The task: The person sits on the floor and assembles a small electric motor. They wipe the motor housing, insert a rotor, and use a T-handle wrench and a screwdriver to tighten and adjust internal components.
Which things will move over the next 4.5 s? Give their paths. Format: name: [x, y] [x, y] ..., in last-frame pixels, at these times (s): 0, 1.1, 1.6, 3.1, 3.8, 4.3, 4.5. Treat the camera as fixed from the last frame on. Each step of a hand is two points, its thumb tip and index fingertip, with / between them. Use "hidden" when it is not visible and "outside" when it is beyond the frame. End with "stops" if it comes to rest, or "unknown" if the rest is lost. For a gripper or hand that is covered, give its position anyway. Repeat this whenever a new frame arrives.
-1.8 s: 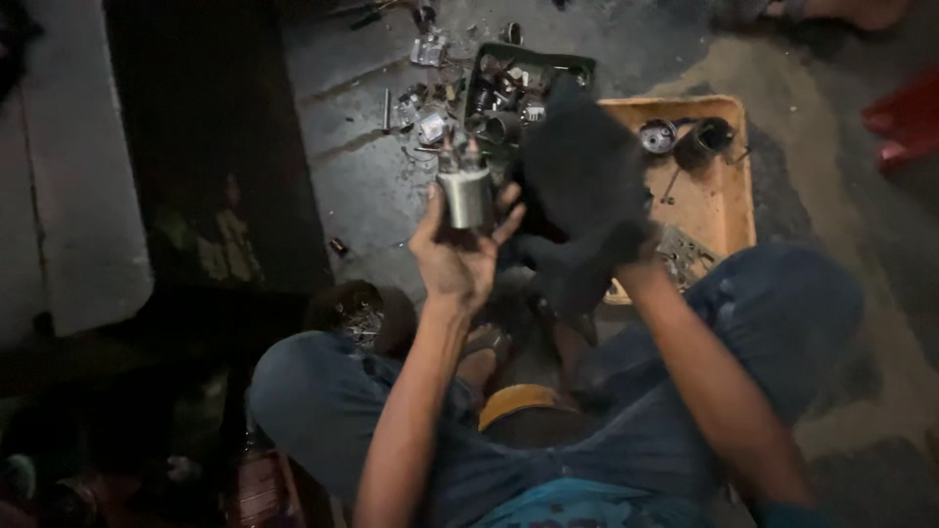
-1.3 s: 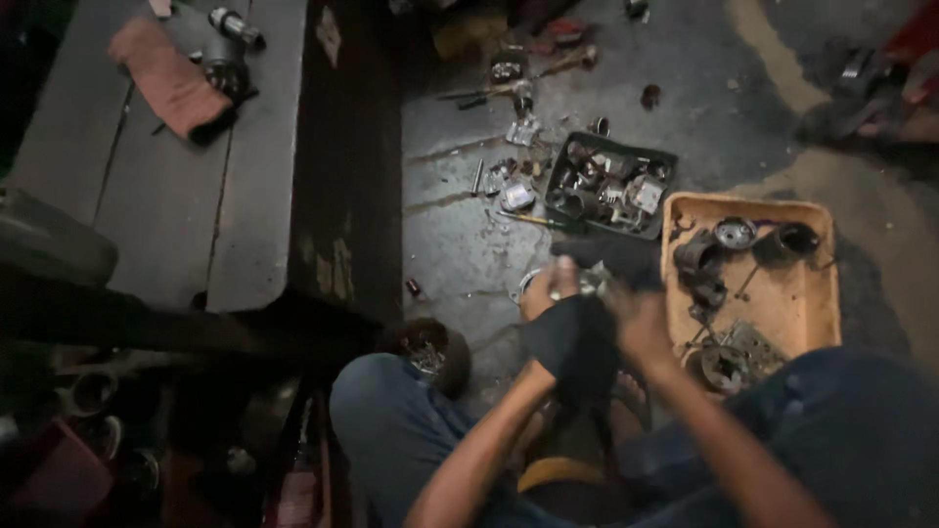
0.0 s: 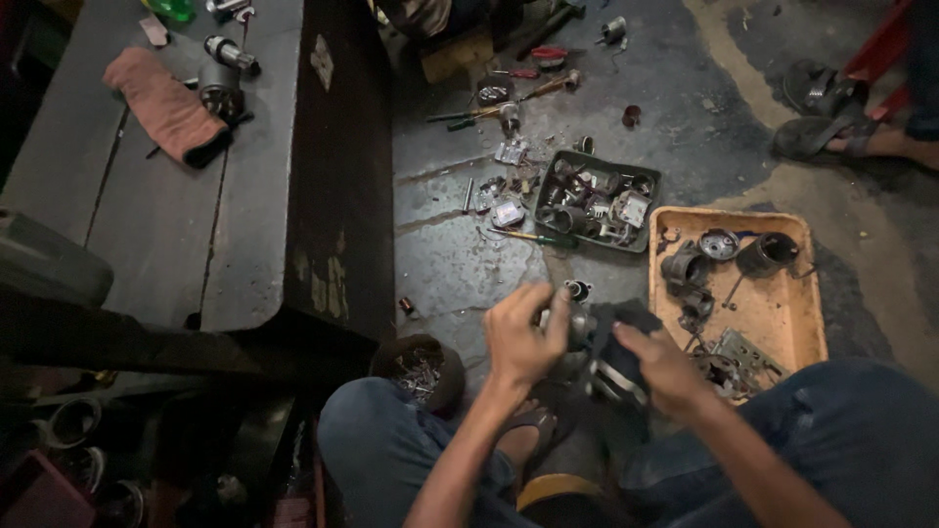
silver cylindrical solenoid: [577, 324] [595, 301] [623, 325] [555, 328] [492, 262] [498, 248] [487, 262]
black cloth with white stripes: [619, 359] [638, 305] [639, 348] [590, 319] [586, 368] [640, 298] [642, 300]
left hand: [561, 292]/[554, 299] [573, 300]/[579, 267] [621, 330]/[593, 285] [539, 298]/[538, 309] [503, 266]/[519, 260] [472, 260]/[519, 218] [466, 277]/[508, 226]
right hand: [615, 331]/[601, 326] [606, 376]/[603, 347] [646, 335]/[641, 332] [569, 375]/[567, 339] [622, 336]/[592, 308] [715, 260]/[694, 198] [707, 257]/[684, 204]

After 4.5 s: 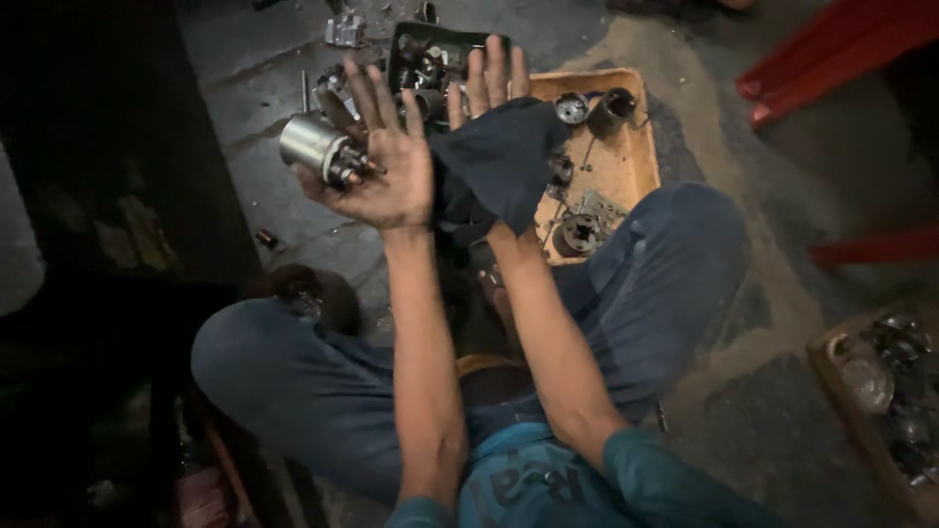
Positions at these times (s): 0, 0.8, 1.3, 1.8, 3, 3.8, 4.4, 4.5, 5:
silver cylindrical solenoid: [318, 148] hidden hidden hidden hidden hidden hidden hidden [422, 184]
black cloth with white stripes: [496, 161] [427, 130] [367, 161] [388, 153] [386, 184] [399, 181] [405, 177] [388, 174] [529, 191]
left hand: [299, 171]/[329, 97] [389, 149]/[368, 122] [390, 167]/[379, 145] [387, 166]/[381, 157] [421, 217]/[393, 208] [425, 210]/[411, 193] [420, 213]/[398, 202] [414, 205]/[391, 182] [434, 210]/[399, 157]
right hand: [546, 100]/[517, 48] [412, 185]/[394, 123] [370, 195]/[346, 166] [395, 181]/[401, 117] [424, 187]/[402, 125] [426, 177]/[405, 124] [428, 186]/[411, 136] [411, 197]/[399, 150] [618, 107]/[630, 82]

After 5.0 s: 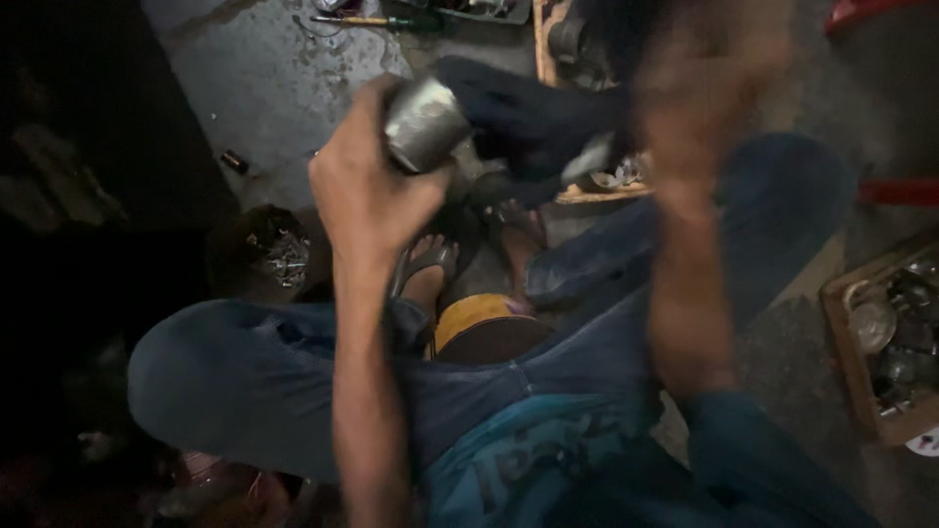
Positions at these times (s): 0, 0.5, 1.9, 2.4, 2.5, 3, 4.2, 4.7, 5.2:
silver cylindrical solenoid: [425, 125] [440, 114] [568, 82] [523, 113] [513, 108] [523, 88] [499, 74] stops
black cloth with white stripes: [550, 117] [612, 96] [619, 119] stops
metal motor housing with rotor: hidden hidden [420, 121] [415, 151] [421, 152] [430, 151] [424, 147] stops
left hand: [439, 158]/[394, 88] [482, 156]/[428, 71] [393, 64]/[400, 37] [449, 148]/[474, 114] [454, 144]/[476, 113] [466, 143]/[485, 108] [462, 140]/[483, 110] stops
right hand: [704, 23]/outside [617, 94]/[626, 52] [609, 93]/[558, 72] [541, 127]/[524, 93] [513, 126]/[520, 83] [541, 74]/[527, 71] [488, 112]/[531, 6] [501, 116]/[512, 42] [486, 109]/[504, 46]

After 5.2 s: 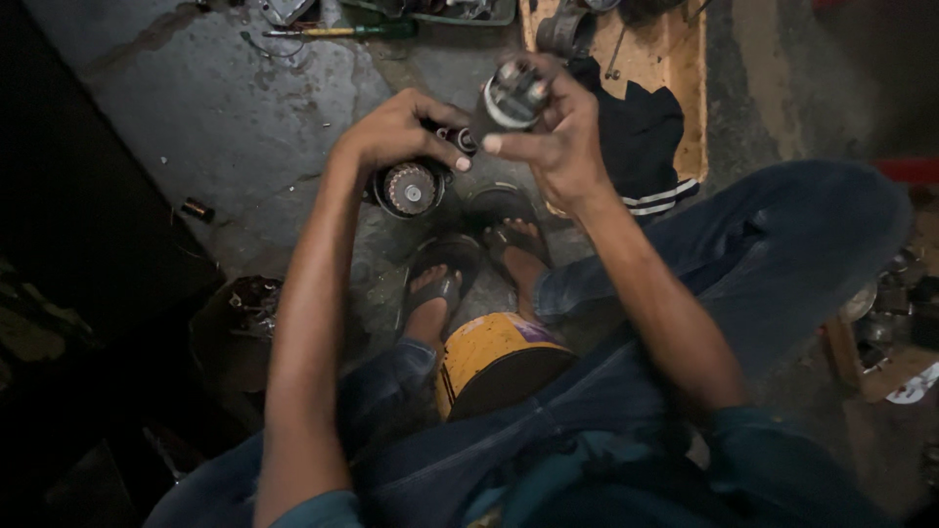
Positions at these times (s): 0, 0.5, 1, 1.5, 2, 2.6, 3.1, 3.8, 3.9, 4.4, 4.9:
silver cylindrical solenoid: [509, 103] [525, 91] [506, 114] [482, 128] [462, 131] [455, 127] [451, 130] [354, 199] [354, 196] [386, 176] [368, 171]
metal motor housing with rotor: [417, 179] [420, 179] [418, 180] [414, 170] [411, 163] [404, 160] [403, 169] [422, 163] [431, 164] [435, 153] [427, 154]
left hand: [459, 169]/[472, 130] [463, 170]/[476, 131] [463, 166]/[474, 132] [450, 150]/[475, 121] [431, 82]/[458, 88] [343, 72]/[388, 80] [299, 126]/[375, 110] [321, 194]/[307, 140] [358, 230]/[337, 151] [382, 233]/[366, 150] [387, 243]/[415, 153]
right hand: [493, 143]/[508, 69] [564, 64]/[526, 66] [483, 138]/[525, 88] [450, 152]/[495, 90] [441, 149]/[461, 92] [420, 145]/[431, 81] [419, 152]/[437, 90] [381, 203]/[352, 162] [381, 198]/[353, 151] [408, 190]/[372, 114] [598, 35]/outside

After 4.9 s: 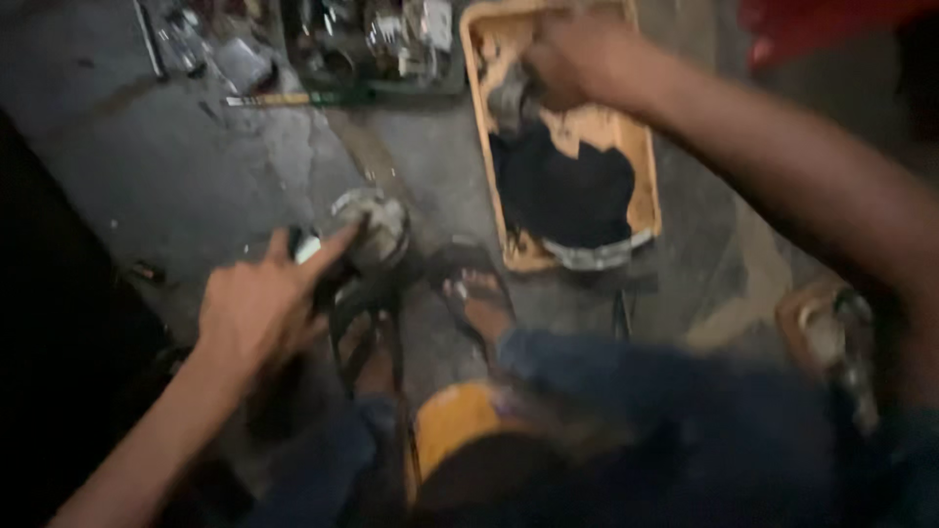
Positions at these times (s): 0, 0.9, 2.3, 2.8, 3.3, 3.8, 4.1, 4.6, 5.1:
silver cylindrical solenoid: [304, 249] [302, 254] [293, 269] [286, 267] [292, 277] [304, 273] [304, 275] [299, 273] [292, 271]
black cloth with white stripes: [565, 191] [714, 305] [627, 299] stops
metal motor housing with rotor: [364, 232] [358, 239] [354, 237] [334, 240] [336, 247] stops
thin metal bolt: hidden hidden [413, 238] [335, 259] [333, 266] [341, 265] [339, 270] [335, 269] [324, 271]
left hand: [325, 321]/[353, 229] [316, 312]/[323, 243] [329, 290]/[309, 258] [341, 302]/[304, 255] [268, 313]/[285, 252] [268, 289]/[306, 253] [268, 281]/[305, 249] [265, 271]/[296, 244] [266, 271]/[284, 239]
right hand: [537, 110]/[525, 67] [432, 304]/[442, 299] [437, 239]/[434, 224] [354, 257]/[342, 246] [350, 267]/[340, 252] [360, 266]/[356, 253] [357, 274]/[348, 267] [346, 276]/[343, 264] [338, 276]/[334, 266]

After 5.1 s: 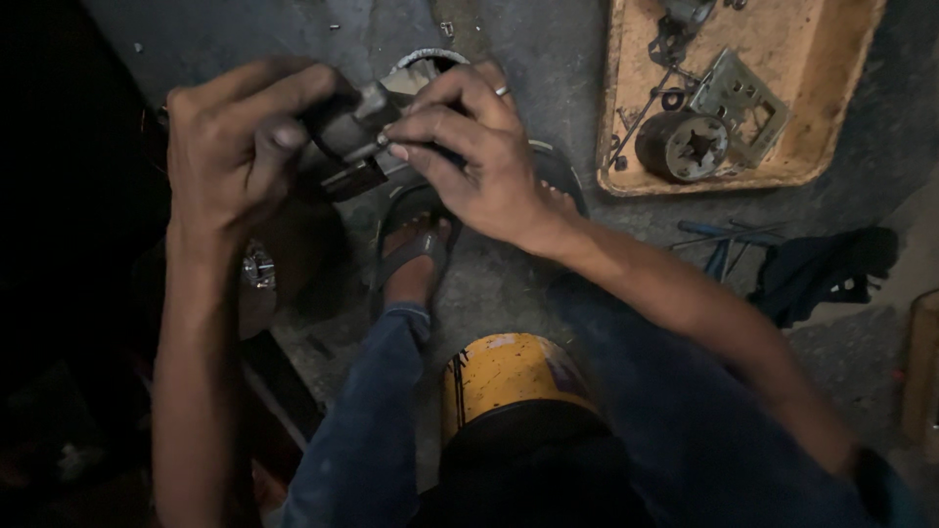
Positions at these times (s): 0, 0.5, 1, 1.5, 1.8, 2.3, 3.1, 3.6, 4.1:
silver cylindrical solenoid: [337, 132] [335, 129] [309, 133] [349, 146] hidden hidden hidden hidden hidden
metal motor housing with rotor: [403, 110] [399, 107] [398, 104] [420, 109] [429, 109] [434, 143] [438, 111] [442, 107] [444, 98]
blue T-handle wrench: [720, 249] [720, 249] [720, 249] [720, 249] [720, 249] [720, 249] [722, 238] [890, 193] outside
left hand: [299, 126]/[331, 83] [330, 122]/[329, 81] [369, 130]/[345, 82] [392, 129]/[373, 108] [413, 144]/[394, 117] [392, 192]/[371, 155] [400, 136]/[372, 118] [395, 138]/[388, 106] [400, 137]/[391, 105]
right hand: [398, 150]/[396, 135] [394, 150]/[398, 132] [396, 152]/[411, 139] [424, 157]/[438, 147] [436, 165]/[449, 148] [521, 166]/[527, 162] [519, 212]/[506, 189] [535, 184]/[531, 159] outside

